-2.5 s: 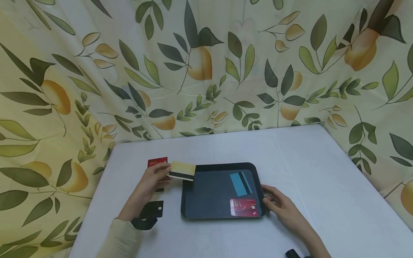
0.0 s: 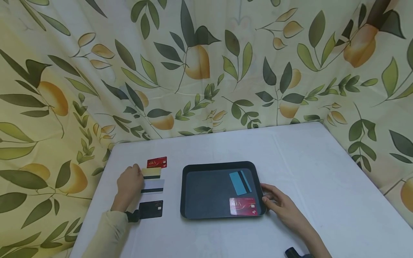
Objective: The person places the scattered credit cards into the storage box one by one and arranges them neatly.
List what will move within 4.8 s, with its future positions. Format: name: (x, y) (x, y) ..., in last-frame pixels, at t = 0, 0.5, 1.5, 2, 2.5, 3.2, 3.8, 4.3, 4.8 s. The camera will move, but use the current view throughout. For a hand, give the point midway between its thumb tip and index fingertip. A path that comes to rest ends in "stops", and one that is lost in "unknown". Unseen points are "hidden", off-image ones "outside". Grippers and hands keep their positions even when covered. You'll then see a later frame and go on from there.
red VIP card: (244, 206) (244, 206) (244, 206) (244, 206) (244, 207) (244, 206) (245, 208) (233, 198) (205, 177)
left hand: (147, 172) (166, 171) (218, 186) (238, 202) (241, 204) (241, 204) (244, 200) (232, 187) (202, 168)

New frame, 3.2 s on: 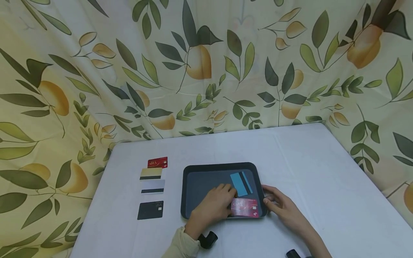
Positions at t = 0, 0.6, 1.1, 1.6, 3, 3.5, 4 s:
red VIP card: (245, 208) (246, 209) (234, 200) (206, 178) (177, 163) (176, 166) (175, 167)
left hand: (242, 205) (245, 202) (233, 188) (203, 169) (175, 162) (176, 167) (174, 169)

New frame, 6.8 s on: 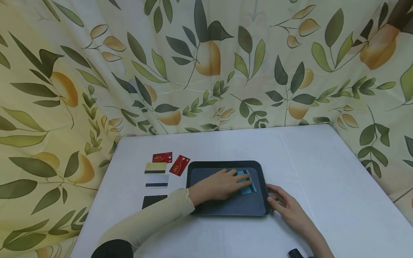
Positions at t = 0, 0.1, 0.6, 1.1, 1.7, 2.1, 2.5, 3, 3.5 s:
blue card with black stripe: (246, 182) (246, 182) (248, 183) (248, 184) (245, 188) (245, 183) (225, 170) (185, 162) (171, 178)
left hand: (251, 186) (253, 185) (256, 178) (256, 182) (255, 182) (251, 178) (229, 167) (188, 161) (173, 176)

